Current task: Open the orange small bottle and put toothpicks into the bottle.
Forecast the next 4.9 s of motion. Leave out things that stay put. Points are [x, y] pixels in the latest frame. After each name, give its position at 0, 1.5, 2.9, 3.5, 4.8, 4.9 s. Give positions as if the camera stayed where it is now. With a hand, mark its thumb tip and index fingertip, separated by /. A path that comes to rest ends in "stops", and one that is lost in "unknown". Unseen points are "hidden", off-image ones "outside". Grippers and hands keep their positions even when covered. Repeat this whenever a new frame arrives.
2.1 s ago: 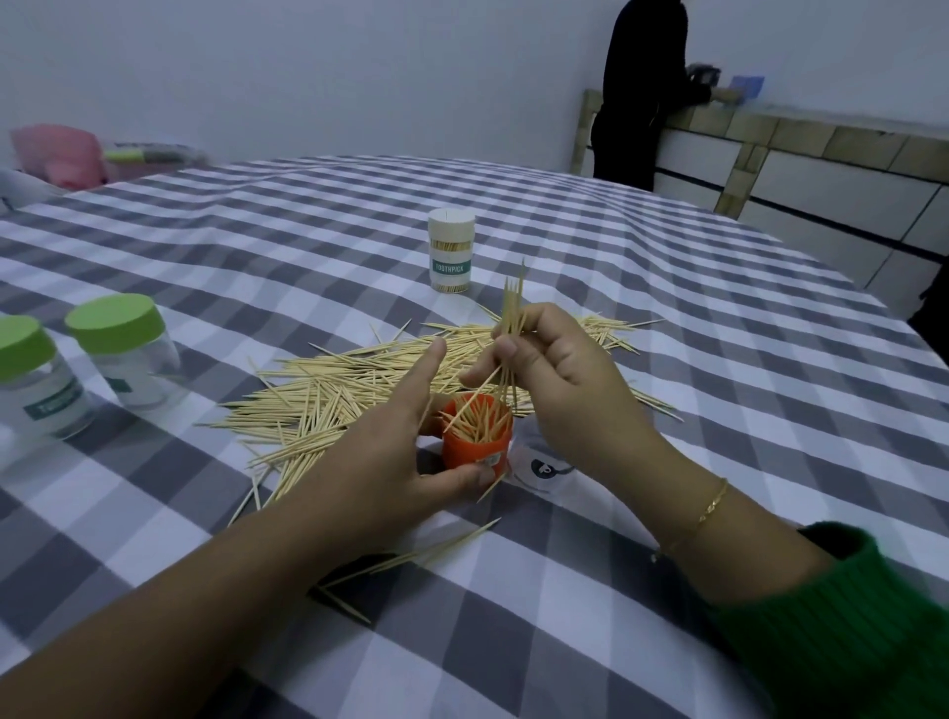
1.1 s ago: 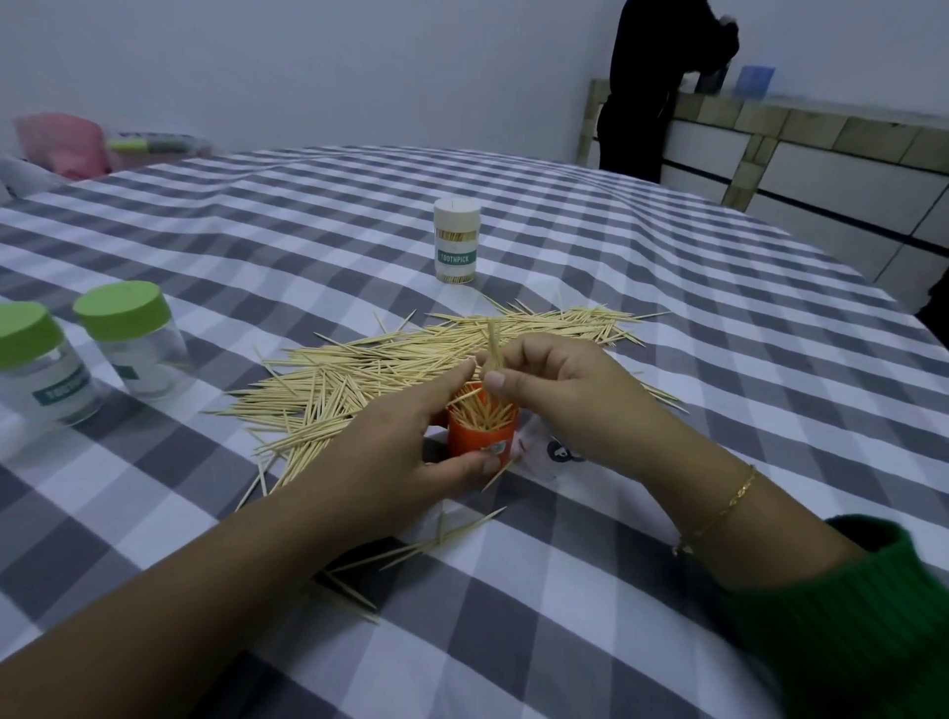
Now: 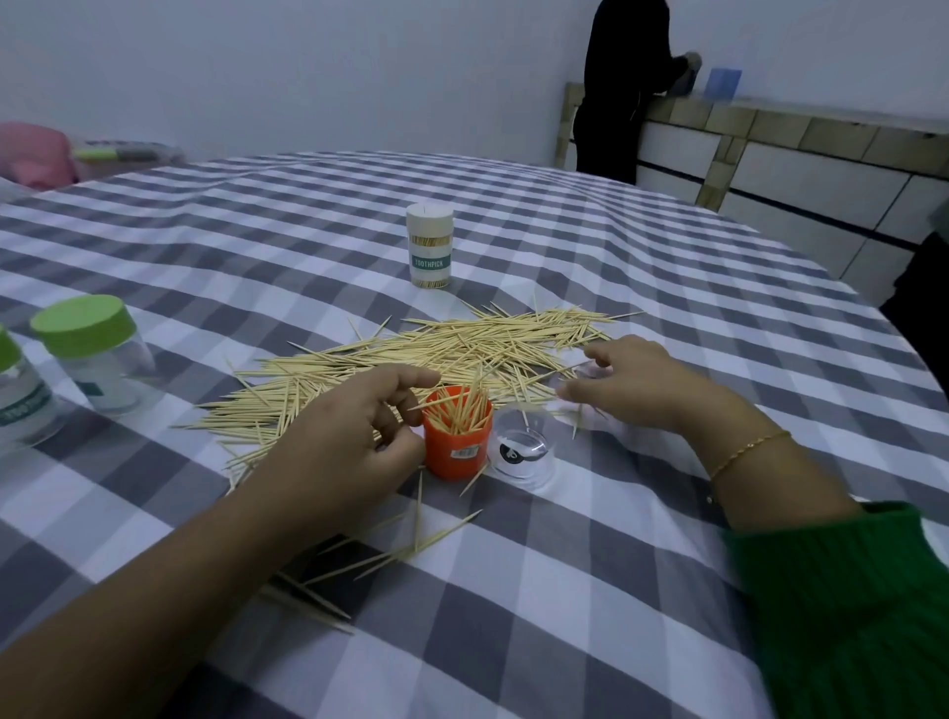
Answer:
bunch of toothpicks: hidden [560, 341] [461, 367] [452, 392] hidden hidden
left hand: [417, 424]/[450, 375] [418, 422]/[451, 374] [429, 392]/[435, 394] [431, 374]/[437, 357] [386, 400]/[403, 365] [383, 390]/[407, 361]
right hand: [552, 382]/[575, 377] [572, 343]/[553, 354] [453, 373]/[444, 379] [432, 394]/[411, 378] [429, 445]/[409, 360] [416, 439]/[405, 355]

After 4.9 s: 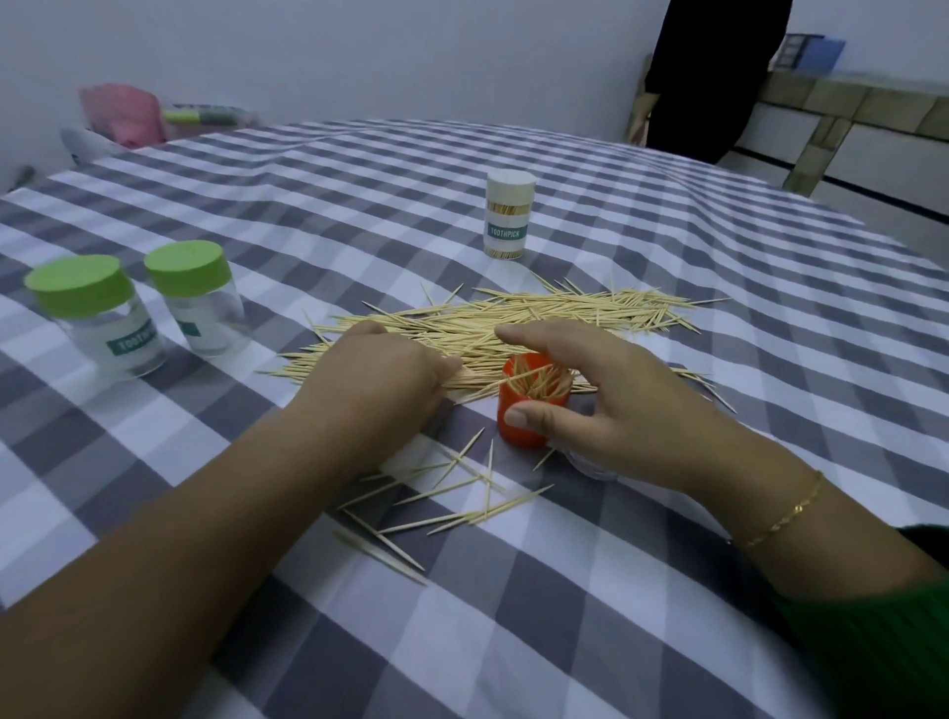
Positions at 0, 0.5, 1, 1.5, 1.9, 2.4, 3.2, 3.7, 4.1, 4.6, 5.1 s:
bunch of toothpicks: hidden [459, 344] [420, 301] [410, 279] [488, 267] [514, 312] [545, 346] [531, 369] hidden hidden hidden
left hand: [458, 355]/[481, 330] [449, 328]/[462, 304] [434, 294]/[443, 278] [414, 270]/[427, 248] [490, 256]/[510, 231] [519, 308]/[535, 282] [538, 338]/[566, 316] [492, 359]/[538, 325] [561, 424]/[559, 382] [576, 421]/[573, 319] [564, 420]/[580, 316]
right hand: [500, 404]/[488, 321] [525, 351]/[496, 342] [496, 386]/[495, 307] [503, 405]/[502, 301] [501, 408]/[532, 267] [500, 413]/[543, 259] [511, 402]/[542, 258] [543, 348]/[524, 299] [501, 380]/[474, 333] [583, 311]/[558, 281] [682, 357]/[653, 360]

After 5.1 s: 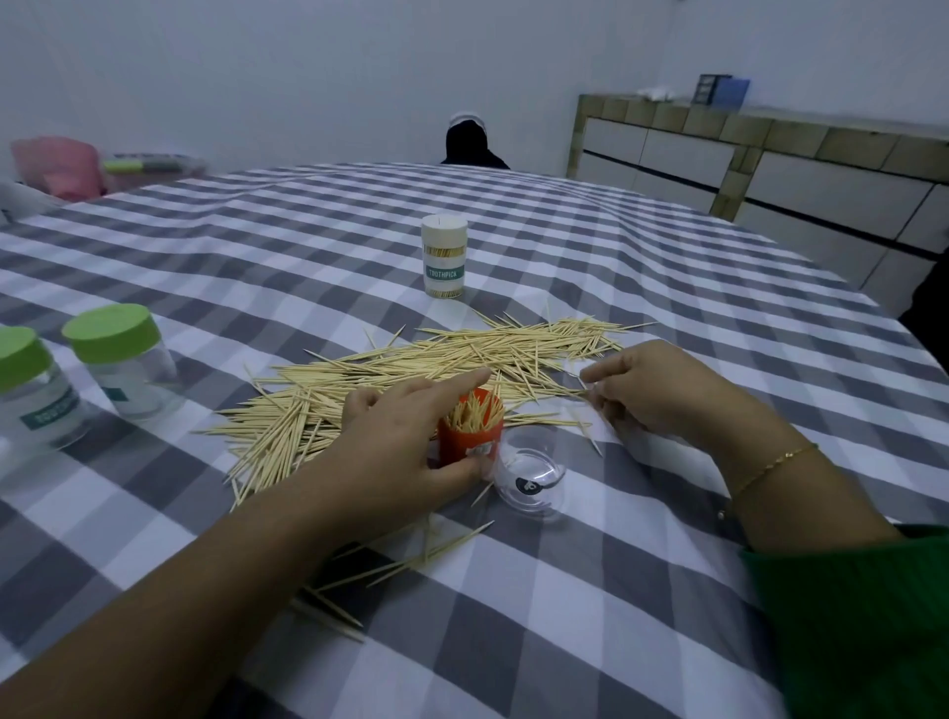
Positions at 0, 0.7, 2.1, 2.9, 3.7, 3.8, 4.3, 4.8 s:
bunch of toothpicks: [592, 394] [601, 408] [566, 390] hidden hidden hidden [566, 412] [490, 398]
left hand: [500, 455]/[507, 354] [498, 452]/[502, 351] [499, 453]/[504, 356] [499, 454]/[502, 355] [508, 457]/[467, 332] [506, 457]/[466, 335] [500, 453]/[468, 340] [502, 451]/[483, 341]
right hand: [613, 382]/[589, 386] [607, 390]/[598, 406] [565, 402]/[573, 420] [503, 384]/[522, 365] [551, 354]/[545, 368] [557, 351]/[547, 369] [543, 350]/[536, 372] [544, 387]/[522, 370]

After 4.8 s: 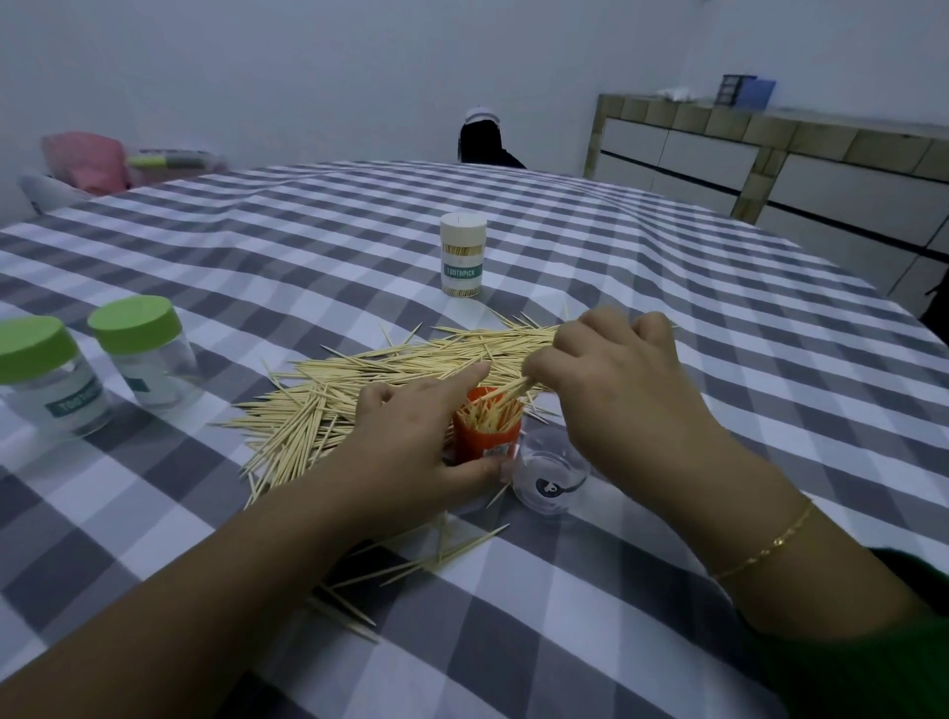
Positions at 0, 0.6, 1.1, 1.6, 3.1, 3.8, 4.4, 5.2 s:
bunch of toothpicks: hidden hidden hidden hidden hidden [581, 416] [559, 376] hidden
left hand: [520, 453]/[502, 341] [518, 451]/[499, 343] [520, 445]/[512, 356] [517, 451]/[506, 350] [517, 441]/[524, 355] [518, 440]/[504, 332] stops
right hand: [564, 390]/[541, 372] [527, 420]/[509, 381] [526, 396]/[498, 357] [542, 424]/[516, 375] [622, 409]/[642, 426] [570, 433]/[585, 415] [571, 373]/[556, 363] [585, 411]/[591, 418]

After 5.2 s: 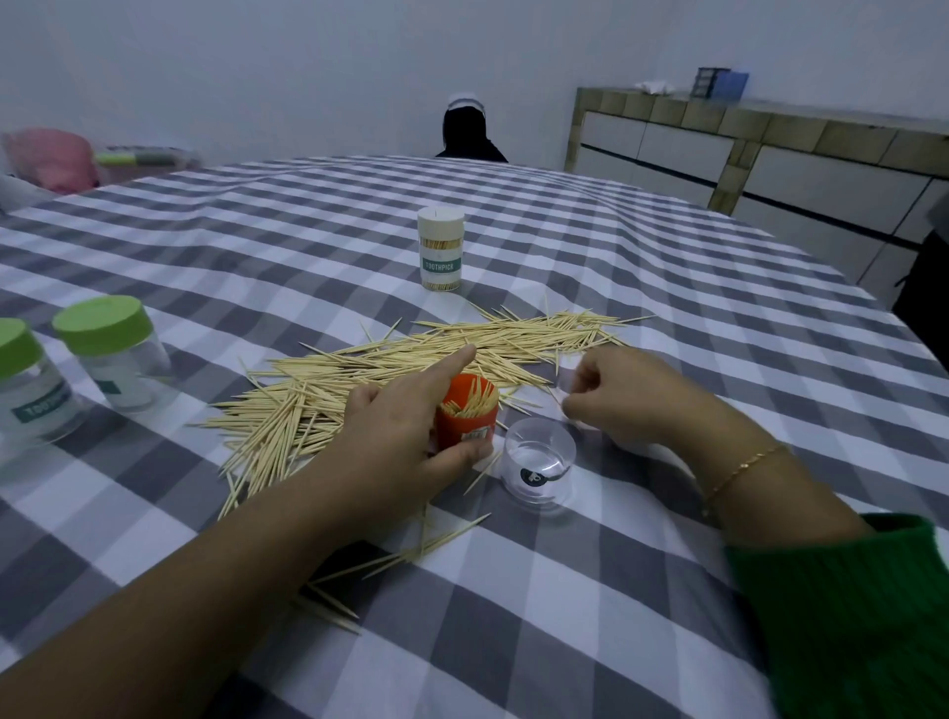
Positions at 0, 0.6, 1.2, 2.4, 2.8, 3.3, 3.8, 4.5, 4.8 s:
bunch of toothpicks: hidden hidden [557, 371] hidden hidden [537, 358] [476, 378] [479, 384] [462, 402]
left hand: [497, 432]/[482, 323] [495, 431]/[480, 322] [495, 431]/[480, 322] [500, 434]/[468, 313] [498, 434]/[460, 312] [496, 428]/[448, 310] [499, 431]/[461, 315] [495, 433]/[481, 330] [496, 433]/[444, 310]
right hand: [564, 401]/[570, 408] [545, 382]/[538, 398] [548, 408]/[558, 423] [496, 368]/[504, 359] [538, 350]/[536, 356] [533, 344]/[530, 367] [497, 361]/[471, 334] [488, 373]/[460, 334] [468, 406]/[421, 333]

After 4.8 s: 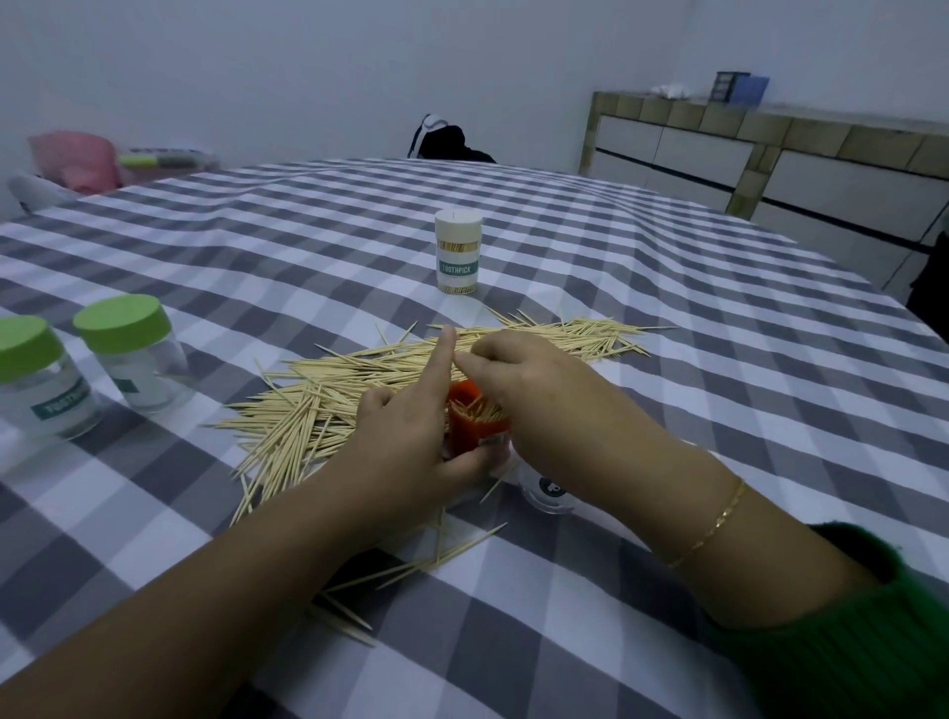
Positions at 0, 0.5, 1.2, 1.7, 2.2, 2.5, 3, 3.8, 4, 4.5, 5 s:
clear plastic lid: [549, 488] [549, 488] [549, 488] [549, 488] [549, 488] [549, 488] [549, 488] [553, 475] [529, 505] stops
bunch of toothpicks: hidden hidden hidden hidden [542, 361] [539, 332] [549, 316] [491, 347] [486, 358] [480, 391] hidden
left hand: [515, 440]/[463, 313] [539, 444]/[493, 309] [527, 419]/[535, 327] [518, 412]/[519, 362] [516, 431]/[494, 305] [515, 432]/[492, 310] [518, 442]/[474, 301] [515, 441]/[452, 299] [516, 440]/[462, 303] [517, 442]/[475, 323] [503, 437]/[422, 295]
right hand: [486, 412]/[439, 337] [591, 354]/[566, 314] [526, 367]/[525, 337] [545, 363]/[533, 341] [561, 355]/[547, 358] [540, 341]/[530, 354] [538, 305]/[520, 310] [478, 362]/[455, 361] [479, 375]/[457, 372] [486, 367]/[459, 358] [453, 402]/[434, 360]

